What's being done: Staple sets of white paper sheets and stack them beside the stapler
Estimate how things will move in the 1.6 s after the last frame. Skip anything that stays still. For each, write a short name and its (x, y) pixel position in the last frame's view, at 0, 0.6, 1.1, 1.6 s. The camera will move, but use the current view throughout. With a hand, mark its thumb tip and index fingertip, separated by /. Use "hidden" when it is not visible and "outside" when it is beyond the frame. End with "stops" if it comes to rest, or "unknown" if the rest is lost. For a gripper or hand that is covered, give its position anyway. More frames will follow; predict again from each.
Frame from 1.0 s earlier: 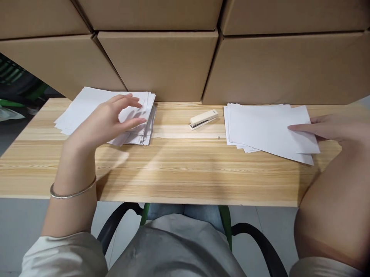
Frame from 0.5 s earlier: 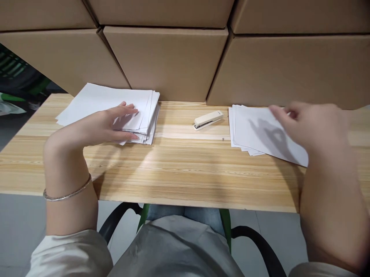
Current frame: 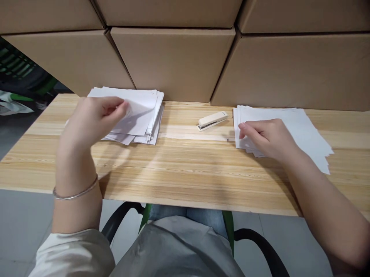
white paper sheets: (113, 110) (210, 164) (210, 170) (207, 169)
left hand: (129, 103)/(130, 112) (181, 156)/(189, 125) (138, 136)/(139, 122) (148, 127)/(146, 124)
right hand: (239, 125)/(244, 142) (223, 152)/(236, 158) (224, 155)/(232, 163) (218, 151)/(235, 156)

